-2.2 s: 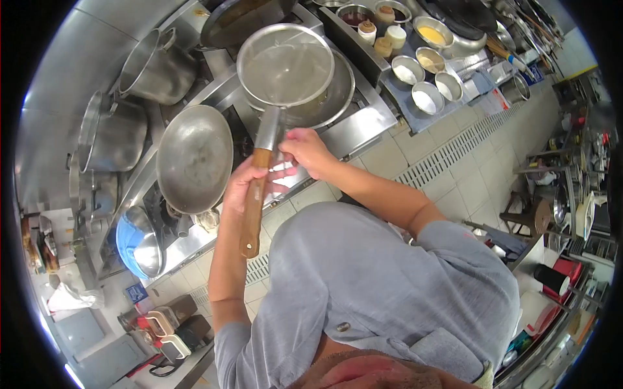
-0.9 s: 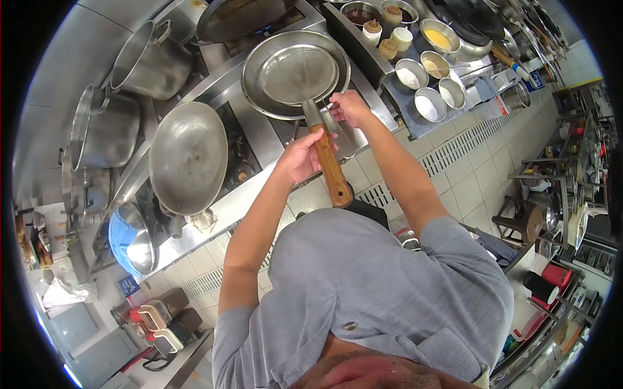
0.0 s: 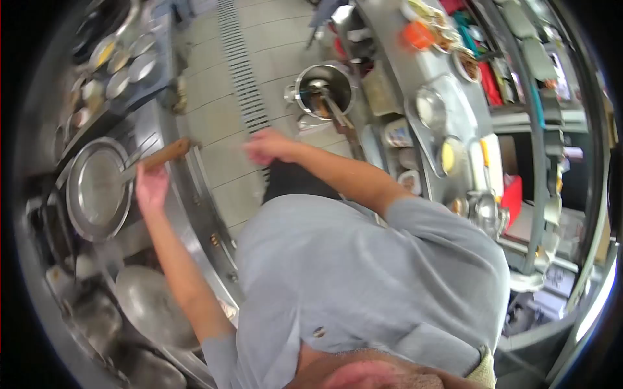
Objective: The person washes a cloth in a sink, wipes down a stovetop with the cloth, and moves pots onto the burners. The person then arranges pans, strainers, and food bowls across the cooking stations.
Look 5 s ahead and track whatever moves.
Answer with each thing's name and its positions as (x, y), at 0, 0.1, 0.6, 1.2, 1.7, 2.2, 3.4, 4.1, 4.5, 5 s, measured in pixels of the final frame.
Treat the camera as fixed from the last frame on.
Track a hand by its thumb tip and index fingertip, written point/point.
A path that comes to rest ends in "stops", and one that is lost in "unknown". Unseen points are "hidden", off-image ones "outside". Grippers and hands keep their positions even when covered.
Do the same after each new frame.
wide steel basin: (99, 189) (99, 192) (96, 192) (92, 189) (97, 192) (96, 192) (97, 202) stops
strainer with wire handle: (109, 179) hidden hidden hidden (99, 190) (98, 186) (88, 177) (91, 183) (90, 179) (81, 182)
rectangular metal tray: (443, 122) (443, 122) (443, 122) (443, 122) (427, 113) (386, 97) (157, 142) (132, 162) stops
steel bowl of white flour: (430, 107) (430, 107) (430, 107) (430, 107) (417, 143) (385, 150) (185, 167) (145, 187) stops
steel bowl of yellow batter: (452, 157) (452, 157) (452, 157) (452, 157) (455, 160) (448, 134) (146, 109) (118, 130) stops
left hand: (144, 161)/(152, 157) (140, 166)/(145, 163) (112, 184)/(120, 168) (115, 190)/(119, 179) (112, 204)/(119, 190) (111, 194)/(114, 184) (114, 216)/(117, 208) (117, 206)/(121, 198) (116, 211)/(125, 201) (110, 216)/(123, 199)
right hand: (247, 147)/(254, 152) (271, 152)/(274, 160) (292, 145)/(291, 150) (422, 136)/(419, 133) (419, 170)/(419, 165) (407, 174)/(405, 168) (209, 133)/(200, 130) (165, 155)/(175, 153) (89, 141)/(89, 141) (100, 153)/(98, 150)

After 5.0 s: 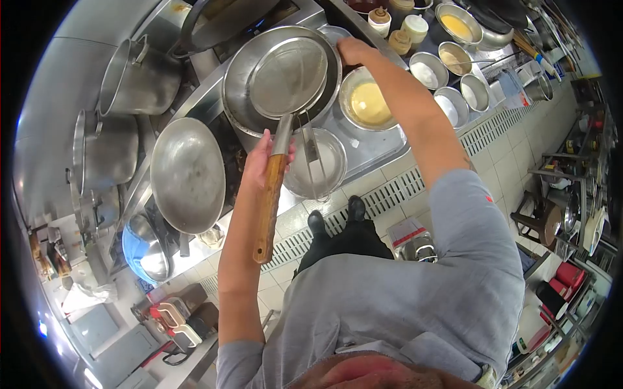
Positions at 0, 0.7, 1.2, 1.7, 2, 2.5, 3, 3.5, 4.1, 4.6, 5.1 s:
strainer with wire handle: (296, 89) (312, 114) hidden hidden hidden hidden hidden hidden hidden hidden hidden
metal spoon: hidden (457, 135) (401, 358) outside outside hidden hidden hidden hidden hidden hidden
crumpled white cloth: (209, 236) (209, 236) (209, 236) (209, 236) (209, 236) (209, 236) (209, 236) (209, 236) (186, 251) (164, 297) hidden
left hand: (266, 129)/(292, 140) (285, 215)/(292, 222) (358, 353)/(358, 346) outside outside (328, 384)/(327, 378) (254, 336)/(255, 329) (169, 264)/(182, 257) (190, 260)/(198, 248) (176, 326)/(175, 319) (160, 328)/(160, 323)
right hand: (339, 59)/(341, 52) (459, 166)/(448, 168) (374, 369)/(377, 361) outside outside outside (315, 358)/(315, 356) (242, 290)/(247, 285) (238, 287)/(241, 284) (159, 299)/(154, 290) (101, 277)/(102, 272)

